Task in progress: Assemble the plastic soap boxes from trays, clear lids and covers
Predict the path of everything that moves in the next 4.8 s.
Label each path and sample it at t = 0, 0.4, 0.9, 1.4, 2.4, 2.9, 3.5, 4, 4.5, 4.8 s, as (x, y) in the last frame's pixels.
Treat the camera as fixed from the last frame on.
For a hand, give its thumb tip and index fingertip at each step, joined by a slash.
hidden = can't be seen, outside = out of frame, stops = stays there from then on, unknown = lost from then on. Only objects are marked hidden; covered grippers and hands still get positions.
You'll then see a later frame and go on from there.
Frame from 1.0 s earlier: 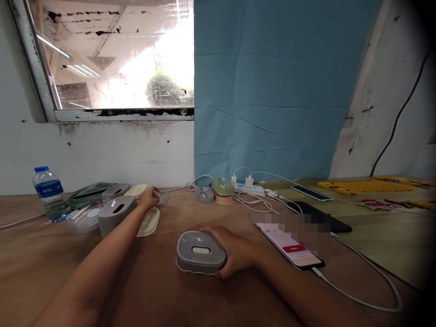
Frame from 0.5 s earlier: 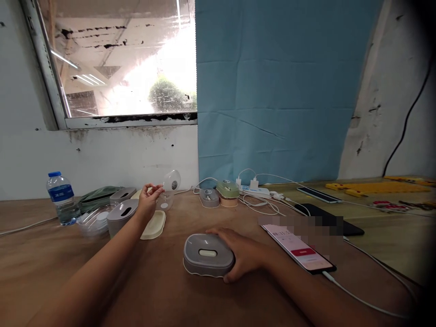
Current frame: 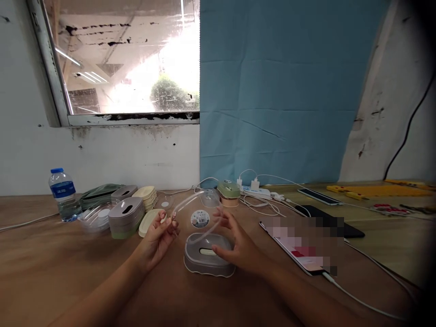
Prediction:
gray oval soap box with slot: (209, 255) (209, 255) (209, 255) (207, 255) (208, 254) (209, 254) (208, 254) (202, 243) (198, 203) (205, 189)
clear plastic lid with round sticker: (198, 216) (205, 230) (206, 233) (207, 245) (209, 245) (210, 245) (209, 245) (203, 234) (200, 197) (206, 185)
left hand: (170, 219)/(165, 216) (179, 226)/(175, 222) (179, 221)/(176, 224) (188, 238)/(185, 233) (192, 240)/(188, 235) (192, 241)/(193, 234) (190, 240)/(194, 235) (173, 228)/(174, 220) (162, 233)/(165, 228) (160, 232)/(162, 227)
right hand: (215, 246)/(219, 207) (221, 247)/(215, 210) (216, 256)/(210, 214) (215, 269)/(209, 232) (222, 275)/(212, 228) (226, 278)/(209, 229) (226, 281)/(209, 229) (214, 260)/(208, 225) (201, 215)/(207, 195) (204, 197)/(213, 183)

